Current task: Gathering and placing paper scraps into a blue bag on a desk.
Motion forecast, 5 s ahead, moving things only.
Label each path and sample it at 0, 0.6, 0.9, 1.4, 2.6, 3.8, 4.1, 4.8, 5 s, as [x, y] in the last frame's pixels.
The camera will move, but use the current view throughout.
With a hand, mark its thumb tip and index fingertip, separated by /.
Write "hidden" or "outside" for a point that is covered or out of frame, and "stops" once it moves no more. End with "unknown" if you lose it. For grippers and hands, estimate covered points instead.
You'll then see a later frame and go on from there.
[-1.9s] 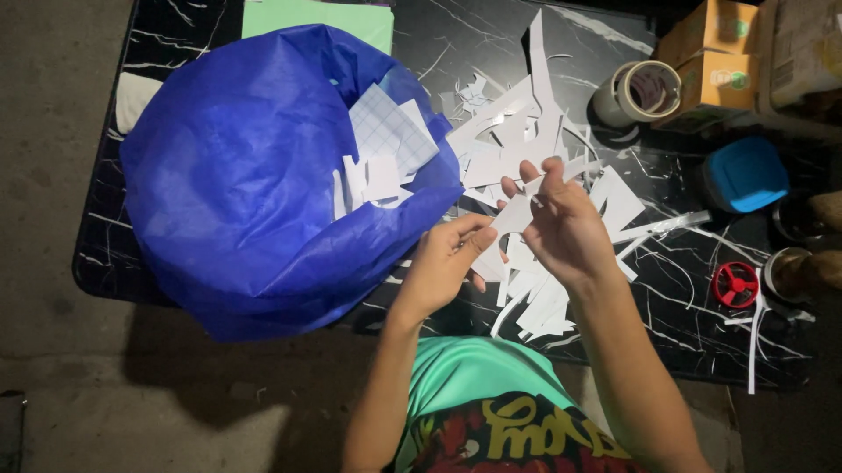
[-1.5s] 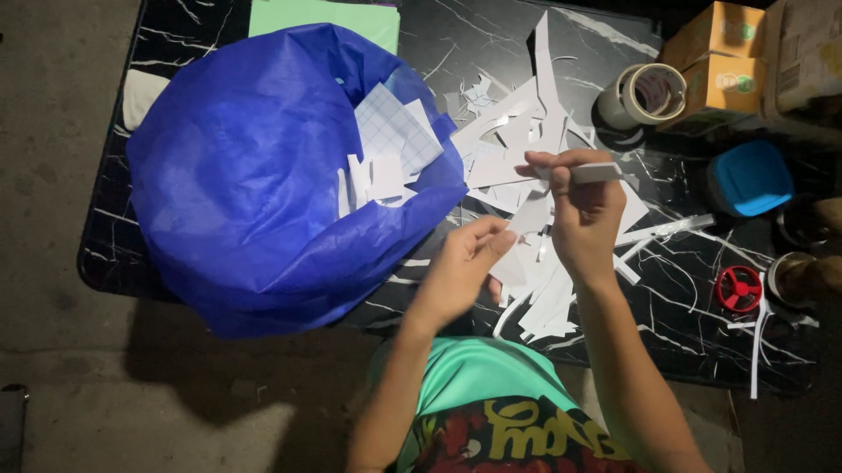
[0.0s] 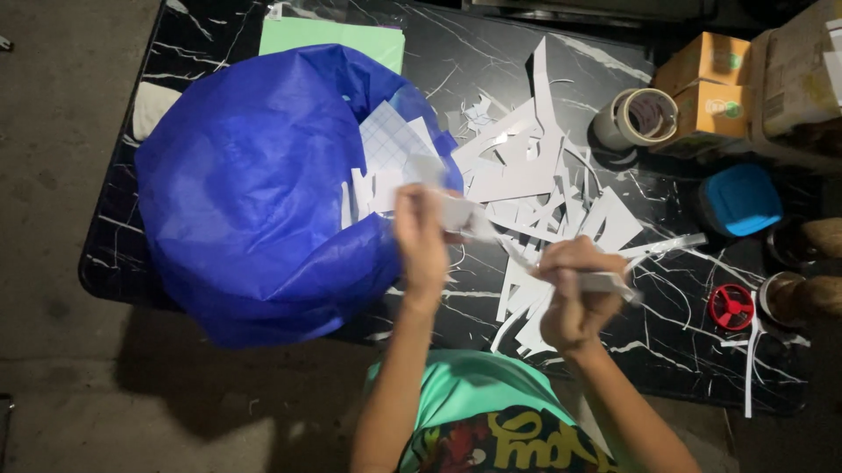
blue fabric bag: [289, 194] [289, 194] [289, 194] [289, 194] [284, 177] [298, 177] stops
white paper offcuts: [471, 221] [466, 185] [464, 197] [466, 122] hidden hidden hidden hidden hidden
bunch of curled white paper strips: [537, 302] [537, 302] [537, 302] [537, 302] [544, 268] [521, 191] [478, 233] [505, 241] [500, 253]
left hand: [424, 191]/[428, 186] [453, 220]/[452, 211] [435, 231]/[439, 210] [375, 177]/[362, 170] [347, 265]/[322, 250] [514, 202]/[508, 186] [472, 185]/[485, 189] [516, 221]/[518, 222] [511, 217]/[518, 233]
right hand: [566, 264]/[572, 259] [463, 207]/[471, 161] [439, 204]/[455, 181] [449, 133]/[448, 120] [526, 229]/[529, 220] [501, 280]/[527, 217] [567, 289]/[578, 206] [528, 209]/[528, 203] [522, 209]/[524, 215]

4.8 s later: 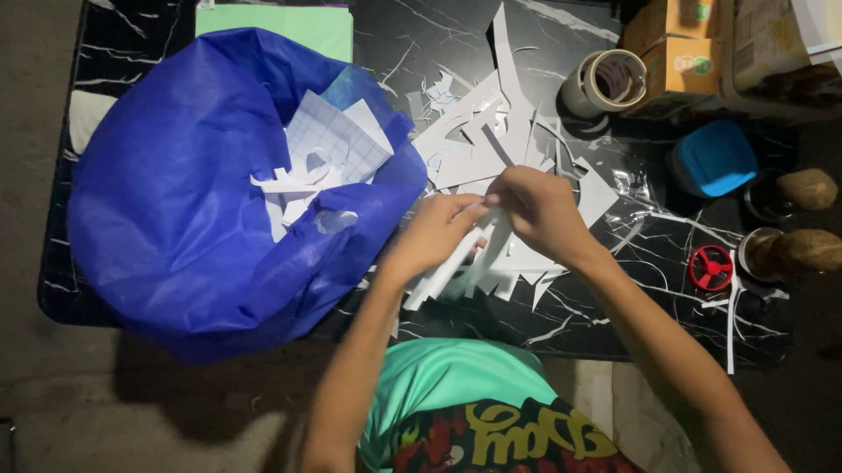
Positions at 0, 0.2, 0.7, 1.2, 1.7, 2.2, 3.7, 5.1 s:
bunch of curled white paper strips: [476, 234] [473, 245] [480, 228] [488, 232] [500, 243] [484, 250] [449, 209] [492, 221]
left hand: [486, 212]/[491, 211] [481, 207]/[492, 222] [480, 228]/[491, 236] [479, 215]/[498, 214] [477, 226]/[492, 245] [456, 216]/[495, 248] [434, 279]/[428, 262] [404, 288]/[396, 286]
right hand: [497, 199]/[495, 193] [491, 198]/[495, 204] [498, 184]/[500, 187] [513, 202]/[511, 196] [512, 193]/[501, 202] [508, 194]/[492, 198] [451, 187]/[424, 192] [504, 253]/[483, 198]

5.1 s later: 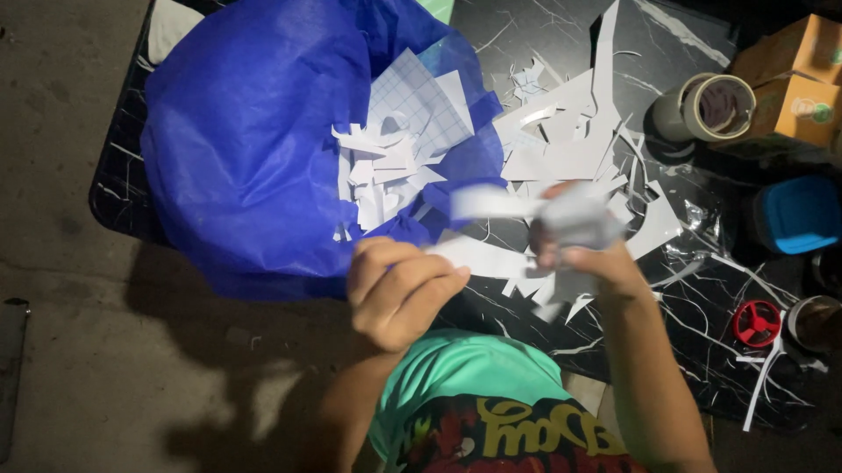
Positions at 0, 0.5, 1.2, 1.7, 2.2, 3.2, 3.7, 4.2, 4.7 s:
bunch of curled white paper strips: [568, 223] [523, 223] [417, 105] [418, 121] [416, 124] [419, 137] [420, 135] [415, 137] [403, 138]
left hand: [465, 270]/[462, 267] [466, 247]/[457, 207] [395, 142]/[390, 133] [363, 140]/[354, 125] [402, 153]/[393, 133] [414, 176]/[403, 163] [405, 169]/[396, 153] [398, 169]/[393, 157] [389, 169]/[382, 162]
right hand: [564, 259]/[554, 199] [504, 256]/[502, 207] [398, 142]/[416, 94] [418, 138]/[415, 133] [417, 141]/[412, 142] [423, 158]/[421, 147] [415, 163]/[416, 151] [409, 165]/[411, 136] [401, 165]/[411, 134]

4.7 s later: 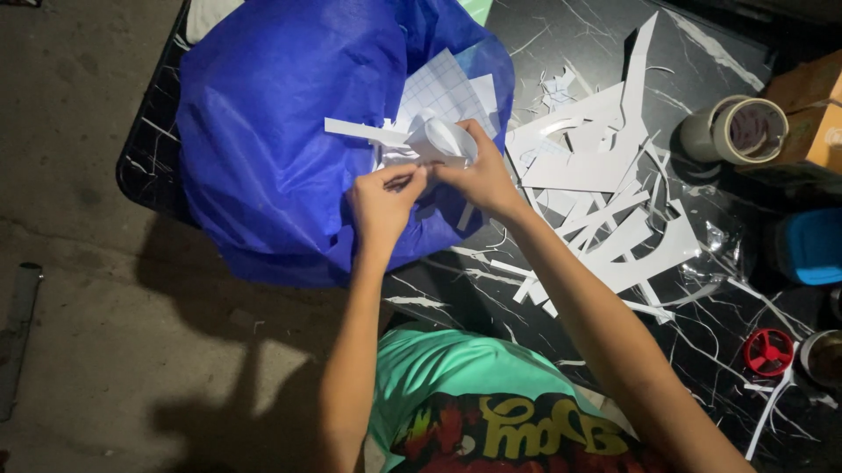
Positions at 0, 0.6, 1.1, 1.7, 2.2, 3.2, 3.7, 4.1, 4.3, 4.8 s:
blue fabric bag: [337, 137] [337, 137] [337, 137] [337, 137] [337, 137] [315, 149] [334, 150] [339, 155] stops
bunch of curled white paper strips: [438, 142] [439, 143] [439, 145] [442, 142] [445, 138] [410, 142] [401, 178] [401, 191] stops
bunch of long white paper strips: [608, 236] [608, 236] [608, 236] [608, 236] [608, 236] [608, 236] [608, 236] [608, 236] [608, 236] [595, 252]
left hand: [422, 171]/[415, 164] [421, 169]/[416, 165] [420, 173]/[414, 167] [422, 167]/[416, 162] [426, 164]/[420, 153] [391, 299]/[340, 297] [356, 223]/[346, 235] [351, 204]/[349, 220] [175, 195]/[230, 199] [577, 242]/[579, 223]
right hand: [434, 168]/[446, 138] [432, 169]/[448, 138] [434, 172]/[448, 142] [432, 170]/[449, 142] [434, 156]/[463, 126] [369, 161]/[365, 138] [373, 226]/[376, 187] [361, 265]/[345, 245] [480, 237]/[477, 217] [597, 246]/[627, 227]

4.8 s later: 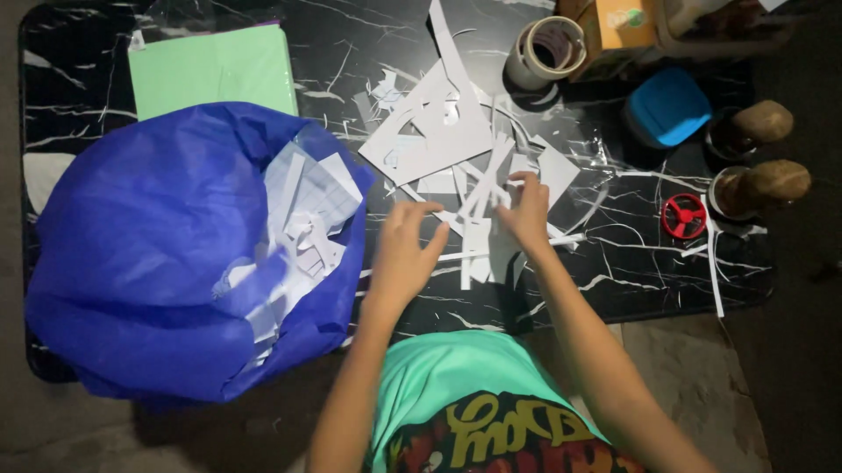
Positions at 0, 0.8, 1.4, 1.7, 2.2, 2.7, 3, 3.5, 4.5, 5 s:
blue fabric bag: [197, 250] [197, 250] [197, 250] [197, 250] [155, 261] [180, 269] [164, 290] [167, 288] [178, 269] [178, 269]
bunch of long white paper strips: [489, 217] [488, 222] [236, 179] [291, 198] [241, 242] [244, 281] [246, 303] [256, 285] hidden hidden
wide white paper strip: hidden hidden [510, 176] [487, 200] [437, 188] [316, 242] [304, 243] [308, 232] [271, 233] [269, 223]
left hand: [443, 227]/[437, 209] [489, 241]/[495, 219] [243, 211]/[238, 192] [264, 255]/[283, 214] [212, 267]/[198, 266] [295, 303]/[282, 288] [320, 328]/[318, 327] [341, 322]/[315, 296] [300, 256]/[276, 235] [293, 240]/[265, 227]
right hand: [495, 208]/[512, 180] [528, 211]/[535, 178] [469, 182]/[479, 170] [452, 190]/[468, 190] [436, 210]/[446, 200] [297, 233]/[285, 229] [312, 236]/[287, 249] [346, 260]/[334, 199] [318, 271]/[306, 248] [324, 249]/[315, 232]

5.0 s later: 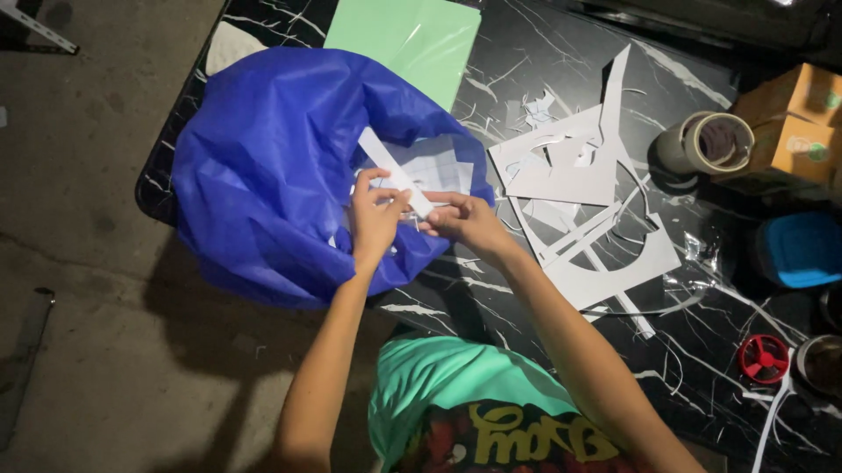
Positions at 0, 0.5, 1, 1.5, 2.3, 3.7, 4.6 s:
wide white paper strip: [396, 172] [392, 168] [397, 164] [395, 163] [397, 162] [404, 161] [419, 152]
left hand: [409, 196]/[390, 174] [403, 191]/[399, 188] [424, 211]/[423, 196] [425, 214]/[423, 202] [425, 215]/[421, 203] [430, 207]/[427, 200] [430, 217]/[439, 193]
right hand: [432, 217]/[426, 199] [429, 215]/[424, 191] [436, 207]/[449, 182] [432, 207]/[450, 179] [433, 212]/[447, 187] [439, 212]/[446, 186] [452, 214]/[448, 177]

